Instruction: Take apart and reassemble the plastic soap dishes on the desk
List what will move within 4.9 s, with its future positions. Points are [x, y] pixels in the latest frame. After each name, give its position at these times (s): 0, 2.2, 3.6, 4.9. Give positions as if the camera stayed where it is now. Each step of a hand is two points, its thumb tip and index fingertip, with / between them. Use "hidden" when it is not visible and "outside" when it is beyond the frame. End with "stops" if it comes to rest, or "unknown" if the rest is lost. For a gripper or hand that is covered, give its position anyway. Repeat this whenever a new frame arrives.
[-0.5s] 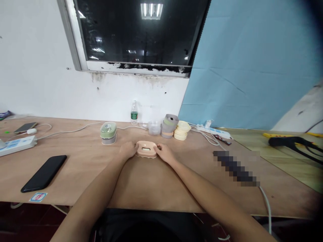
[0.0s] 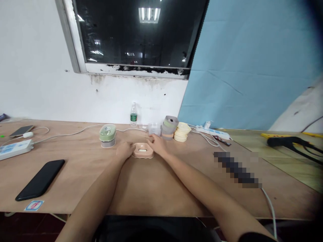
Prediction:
pink soap dish body: [143, 150] [149, 153] [125, 141] [122, 140]
clear soap dish lid: hidden [149, 148] [125, 137] [122, 136]
right hand: [148, 140]/[149, 137] [158, 144]/[158, 151] [161, 145]/[162, 141] [184, 133]/[188, 132]

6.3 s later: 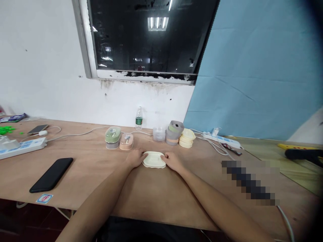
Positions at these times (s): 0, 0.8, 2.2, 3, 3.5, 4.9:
gray soap dish body: [176, 126] [176, 126] [155, 149] [152, 156] stops
clear soap dish lid: hidden hidden hidden hidden [157, 132] [152, 152]
left hand: [147, 154]/[147, 153] [156, 166]/[157, 158] [146, 147]/[145, 141] [144, 151]/[141, 156] [145, 151]/[142, 155] [150, 152]/[145, 148]
right hand: [161, 156]/[167, 161] [179, 132]/[180, 129] unknown

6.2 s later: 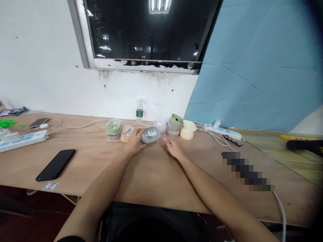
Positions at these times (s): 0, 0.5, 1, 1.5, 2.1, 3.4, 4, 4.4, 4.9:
gray soap dish body: [150, 136] [128, 129] stops
clear soap dish lid: [150, 133] [128, 126] stops
cream soap dish tray: [190, 126] [190, 126] [190, 125] [190, 126] [163, 129] [158, 148] [157, 149] stops
green soap dish body: [177, 120] [177, 120] [177, 120] [177, 120] [177, 120] [176, 119] [179, 116] [157, 138] [156, 143]
left hand: [145, 143]/[144, 128] [131, 134]/[120, 126] [130, 133]/[130, 128] [133, 133]/[130, 126] [148, 140]/[146, 128] [155, 153]/[152, 151] [153, 149]/[152, 144] [149, 140]/[146, 129] [149, 140]/[146, 141]

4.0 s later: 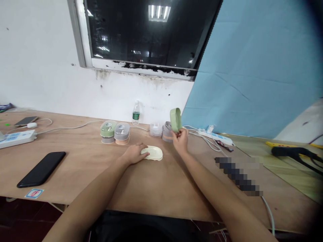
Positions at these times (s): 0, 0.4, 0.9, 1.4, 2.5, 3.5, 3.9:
green soap dish body: [176, 120] [153, 142] [152, 147] [151, 149] [150, 151] stops
clear soap dish lid: hidden hidden hidden [156, 127] [155, 128] [151, 146] [150, 148]
left hand: [149, 153]/[148, 147] [145, 144]/[143, 133] [145, 143]/[141, 144] [144, 145]/[139, 149] [143, 145]/[140, 147] [144, 140]/[142, 142] [144, 143]/[141, 143]
right hand: [173, 133]/[177, 131] [165, 146]/[165, 137] [162, 144]/[159, 142] [158, 140]/[158, 140] [157, 130]/[156, 129] [159, 143]/[163, 153] [158, 145]/[160, 154]

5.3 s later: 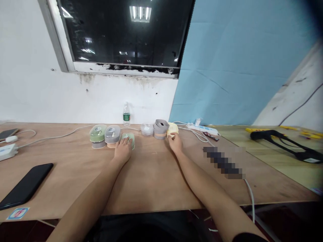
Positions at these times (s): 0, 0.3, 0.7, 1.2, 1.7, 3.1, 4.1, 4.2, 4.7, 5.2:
cream soap dish tray: [173, 128] [172, 127] [177, 125] [173, 126] [152, 140] [146, 159] [146, 159] [146, 159] [146, 159] hidden
gray soap dish body: [161, 124] [161, 124] [161, 124] [161, 124] [161, 124] [147, 137] [147, 154] [147, 154] [145, 156] [145, 156]
clear soap dish lid: hidden hidden hidden hidden hidden hidden [146, 128] [146, 128] [144, 129] [144, 146]
left hand: [130, 146]/[132, 140] [133, 148]/[133, 139] [134, 149]/[133, 139] [134, 149]/[133, 139] [137, 146]/[133, 134] [139, 145]/[133, 132] [139, 150]/[136, 154] [139, 150]/[136, 154] [136, 143]/[131, 137] [136, 142]/[133, 138]
right hand: [169, 136]/[170, 135] [172, 135]/[174, 129] [175, 134]/[176, 133] [175, 133]/[177, 132] [162, 137]/[161, 139] [157, 143]/[157, 141] [152, 138]/[154, 140] [149, 134]/[149, 130] [146, 133]/[149, 133] [151, 142]/[157, 152]

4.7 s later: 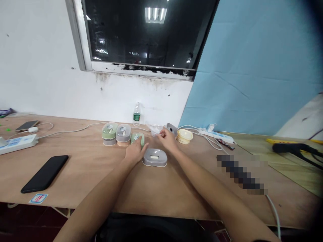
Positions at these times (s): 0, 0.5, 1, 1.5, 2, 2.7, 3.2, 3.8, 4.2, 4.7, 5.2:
clear soap dish lid: [155, 130] [155, 147] [155, 153] [157, 154] [157, 154] [155, 153] [155, 153] [155, 153] [156, 152] [155, 153] [158, 148]
left hand: [147, 143]/[142, 137] [147, 142]/[143, 138] [149, 148]/[146, 151] [150, 150]/[146, 153] [152, 151]/[150, 150] [150, 149]/[147, 149] [150, 148]/[148, 148] [150, 148]/[148, 148] [154, 157]/[148, 148] [152, 165]/[149, 146] [153, 163]/[153, 140]
right hand: [157, 135]/[159, 134] [163, 144]/[167, 155] [161, 149]/[170, 159] [161, 150]/[167, 156] [162, 153]/[168, 156] [161, 150]/[167, 153] [162, 148]/[165, 149] [160, 149]/[163, 152] [161, 147]/[163, 150] [161, 148]/[162, 152] [165, 144]/[164, 147]

